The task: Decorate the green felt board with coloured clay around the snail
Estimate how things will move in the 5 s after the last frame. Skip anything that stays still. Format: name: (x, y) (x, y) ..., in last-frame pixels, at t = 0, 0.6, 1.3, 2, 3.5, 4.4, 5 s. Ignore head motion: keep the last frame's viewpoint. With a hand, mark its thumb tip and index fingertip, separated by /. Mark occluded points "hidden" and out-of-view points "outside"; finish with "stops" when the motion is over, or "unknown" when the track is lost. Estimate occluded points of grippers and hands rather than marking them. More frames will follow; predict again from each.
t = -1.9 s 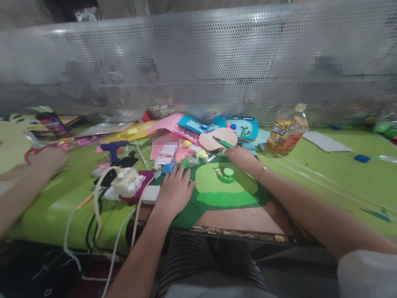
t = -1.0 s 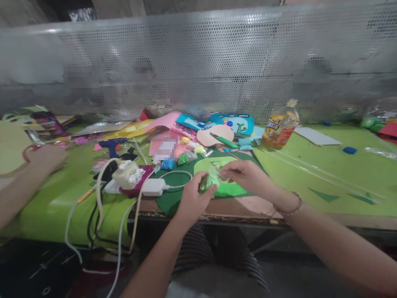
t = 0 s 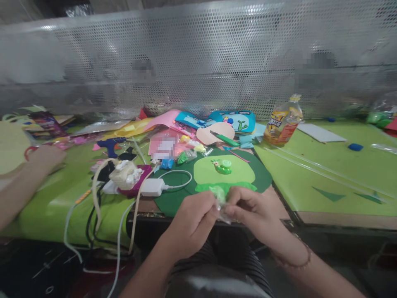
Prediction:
light green clay in clear plastic bag: (219, 199) (223, 201) (220, 206) (218, 214) (203, 212) (209, 219) (209, 219)
left hand: (216, 206)/(210, 222) (238, 216)/(226, 190) (236, 223)/(225, 201) (232, 224)/(223, 210) (210, 216)/(207, 197) (219, 226)/(213, 210) (217, 225)/(213, 202)
right hand: (225, 206)/(232, 214) (232, 198)/(231, 201) (229, 205)/(224, 204) (228, 215)/(222, 218) (231, 181)/(227, 180) (219, 196)/(212, 186) (219, 208)/(210, 194)

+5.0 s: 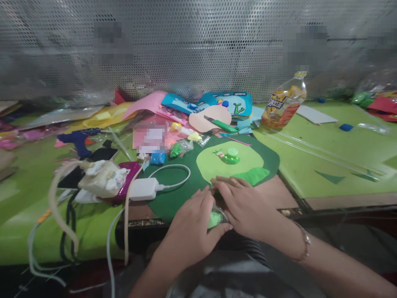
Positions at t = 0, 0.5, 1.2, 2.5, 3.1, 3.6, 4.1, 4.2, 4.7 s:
light green clay in clear plastic bag: (216, 219) (215, 218) (216, 219) (215, 217) (211, 211) (221, 228) (227, 226) (233, 227) (220, 210)
left hand: (226, 225)/(218, 199) (224, 225)/(217, 202) (226, 226)/(218, 200) (225, 224)/(216, 204) (223, 215)/(213, 197) (242, 237)/(229, 211) (249, 236)/(234, 214) (251, 235)/(237, 214) (235, 214)/(222, 202)
right hand: (226, 205)/(213, 190) (235, 201)/(222, 181) (234, 204)/(220, 184) (231, 200)/(214, 183) (235, 205)/(217, 197) (231, 225)/(225, 235) (241, 225)/(231, 229) (242, 228)/(231, 232) (247, 178)/(237, 177)

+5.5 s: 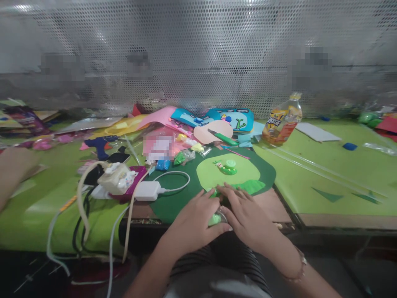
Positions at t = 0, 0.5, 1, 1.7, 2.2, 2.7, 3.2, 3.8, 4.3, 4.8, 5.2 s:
light green clay in clear plastic bag: (216, 219) (215, 218) (216, 218) (217, 221) (214, 220) (210, 220) (209, 220) (207, 216) (210, 214) (207, 214) (209, 217)
left hand: (232, 228)/(225, 208) (230, 229)/(224, 207) (231, 230)/(222, 212) (229, 230)/(219, 214) (227, 227)/(220, 208) (221, 229)/(216, 205) (222, 231)/(219, 206) (216, 221)/(211, 196) (212, 214)/(209, 197) (213, 215)/(209, 196) (216, 220)/(209, 197)
right hand: (224, 207)/(218, 190) (224, 203)/(225, 190) (228, 208)/(217, 191) (227, 197)/(216, 186) (216, 208)/(207, 187) (220, 203)/(214, 195) (213, 202)/(207, 192) (214, 209)/(206, 191) (224, 203)/(216, 188) (232, 197)/(227, 186) (213, 202)/(207, 187)

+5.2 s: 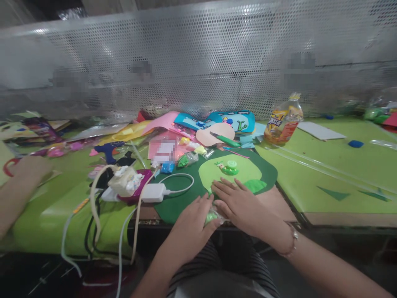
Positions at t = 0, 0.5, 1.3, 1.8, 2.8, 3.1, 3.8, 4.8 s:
light green clay in clear plastic bag: (213, 217) (213, 216) (212, 217) (210, 215) (212, 226) (213, 232) (212, 229) (229, 229)
left hand: (220, 219)/(212, 198) (219, 219)/(212, 198) (219, 219)/(213, 197) (218, 216)/(212, 196) (228, 240)/(216, 217) (231, 256)/(217, 216) (233, 247)/(219, 218) (250, 249)/(230, 222)
right hand: (216, 202)/(210, 188) (217, 200)/(208, 187) (238, 197)/(230, 186) (237, 198)/(230, 186) (229, 231)/(214, 229) (222, 229)/(216, 229) (225, 229)/(216, 231) (241, 233)/(225, 236)

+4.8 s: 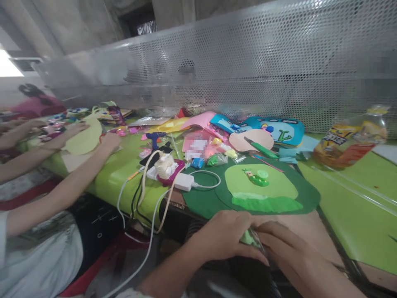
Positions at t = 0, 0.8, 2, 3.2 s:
light green clay in clear plastic bag: (251, 238) (249, 222) stops
left hand: (272, 267)/(251, 232) (268, 238)/(250, 218) (265, 238)/(256, 204) (263, 238)/(256, 203)
right hand: (264, 247)/(246, 242) (291, 206)/(283, 208) (261, 217)/(251, 205) (278, 209)/(271, 194)

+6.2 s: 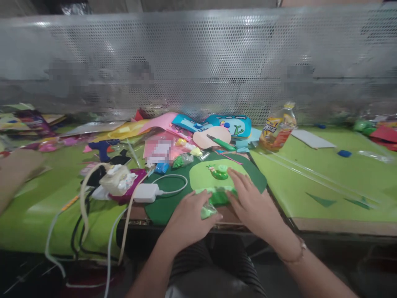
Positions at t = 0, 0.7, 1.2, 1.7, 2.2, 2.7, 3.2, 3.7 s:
light green clay in clear plastic bag: (208, 212) (214, 210) (207, 215) (207, 215) (207, 215) (203, 213) (211, 227) (206, 215)
left hand: (217, 213)/(212, 195) (222, 211)/(217, 190) (214, 215)/(211, 194) (217, 218)/(208, 195) (217, 219)/(208, 195) (216, 218)/(206, 205) (226, 244)/(214, 222) (219, 222)/(207, 213)
right hand: (229, 196)/(223, 184) (231, 199)/(225, 188) (227, 197)/(224, 186) (215, 205)/(208, 190) (218, 202)/(214, 192) (216, 212)/(206, 216) (221, 229)/(210, 232) (244, 185)/(242, 186)

